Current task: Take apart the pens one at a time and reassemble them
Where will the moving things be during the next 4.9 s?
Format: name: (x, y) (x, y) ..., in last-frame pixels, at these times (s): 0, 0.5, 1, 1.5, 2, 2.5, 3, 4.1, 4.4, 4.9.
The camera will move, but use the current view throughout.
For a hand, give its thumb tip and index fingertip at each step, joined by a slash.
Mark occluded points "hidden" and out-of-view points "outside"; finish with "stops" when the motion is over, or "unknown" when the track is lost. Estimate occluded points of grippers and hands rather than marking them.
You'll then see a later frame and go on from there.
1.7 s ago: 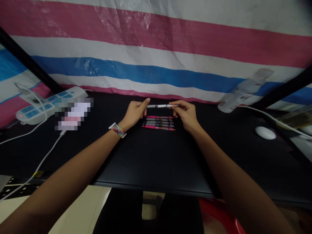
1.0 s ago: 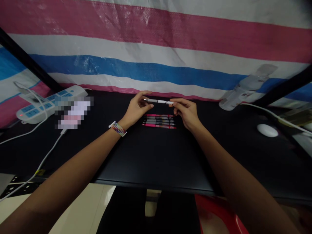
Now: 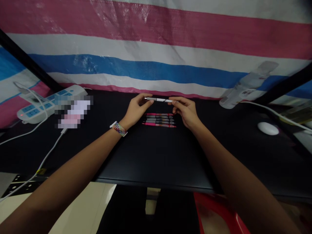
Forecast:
white pen with gray grip: (160, 99) (162, 101) (163, 98) (164, 98) (163, 96) (164, 98) (163, 98) (162, 111) (161, 115) (162, 115)
left hand: (152, 101)/(153, 97) (154, 103)/(155, 99) (153, 101)/(154, 98) (153, 100)/(153, 97) (153, 101)/(153, 98) (154, 102)/(154, 99) (154, 101)/(153, 98) (153, 107)/(154, 107) (152, 110)/(154, 110) (150, 111)/(153, 112)
right hand: (171, 102)/(169, 99) (174, 99)/(171, 97) (178, 95)/(171, 97) (179, 95)/(171, 96) (176, 96)/(173, 90) (179, 92)/(174, 92) (178, 95)/(176, 90) (168, 109)/(168, 107) (169, 112)/(166, 110) (171, 112)/(165, 113)

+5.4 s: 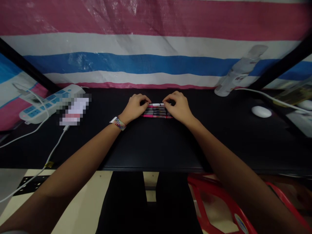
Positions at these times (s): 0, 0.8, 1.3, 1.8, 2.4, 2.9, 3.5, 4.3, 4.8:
pink pen with clear barrel: (156, 116) (155, 117) (154, 121) (157, 103) (159, 98) (158, 98) (160, 93) stops
left hand: (147, 103)/(151, 104) (144, 98)/(148, 99) (145, 97)/(148, 98) (158, 101)/(156, 104) (152, 95)/(152, 98) (151, 91)/(150, 94) (152, 92)/(150, 95) (153, 92)/(148, 97) (147, 91)/(145, 95)
right hand: (166, 103)/(162, 104) (155, 116)/(157, 118) (155, 121)/(156, 121) (157, 107)/(156, 108) (166, 96)/(167, 96) (164, 96)/(166, 95) (169, 90)/(171, 91) (171, 89)/(172, 90) (174, 89)/(175, 89)

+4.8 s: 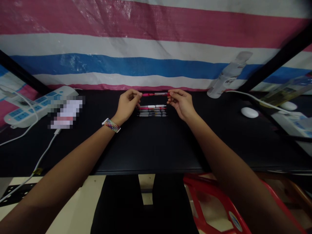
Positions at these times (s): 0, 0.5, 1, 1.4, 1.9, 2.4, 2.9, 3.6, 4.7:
left hand: (142, 93)/(140, 97) (139, 96)/(138, 92) (138, 96)/(138, 92) (138, 95)/(136, 91) (138, 95)/(137, 91) (144, 94)/(142, 102) (145, 99)/(143, 92) (146, 99)/(143, 88) (143, 95)/(143, 90)

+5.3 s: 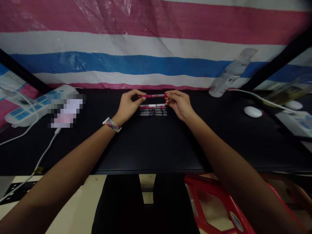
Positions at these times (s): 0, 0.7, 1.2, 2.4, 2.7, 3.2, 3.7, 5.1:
pink pen with clear barrel: (156, 96) (156, 96) (156, 93) (152, 92) stops
left hand: (147, 98)/(146, 96) (148, 97)/(147, 96) (148, 96)/(145, 94) (148, 95)/(145, 92) stops
right hand: (165, 93)/(166, 93) (165, 93)/(166, 94) (171, 85)/(161, 89) (169, 91)/(166, 86) (167, 90)/(164, 86) (165, 90)/(165, 85) (166, 88)/(166, 84) (164, 92)/(162, 89)

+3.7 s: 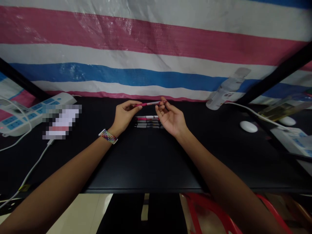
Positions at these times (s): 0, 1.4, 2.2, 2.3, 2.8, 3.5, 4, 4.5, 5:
pink pen with clear barrel: (150, 103) (149, 104) (150, 112) stops
left hand: (143, 106)/(142, 103) (142, 106)/(141, 104) (141, 113)/(143, 113) (141, 113)/(143, 114) (141, 108)/(143, 108) (142, 107)/(144, 108) (143, 108)/(145, 110) (135, 107)/(135, 111) (128, 105)/(116, 114)
right hand: (164, 102)/(164, 98) (162, 105)/(160, 102) (160, 113)/(157, 114) (160, 113)/(157, 114) (163, 107)/(159, 108) (159, 106)/(155, 107) (159, 107)/(155, 108) (175, 106)/(171, 109) (184, 105)/(188, 116)

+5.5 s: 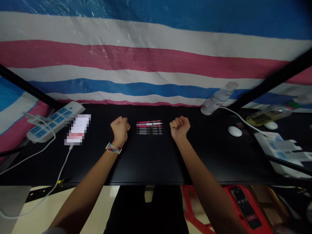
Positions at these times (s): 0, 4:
left hand: (130, 116)/(120, 126) (116, 195)/(108, 210)

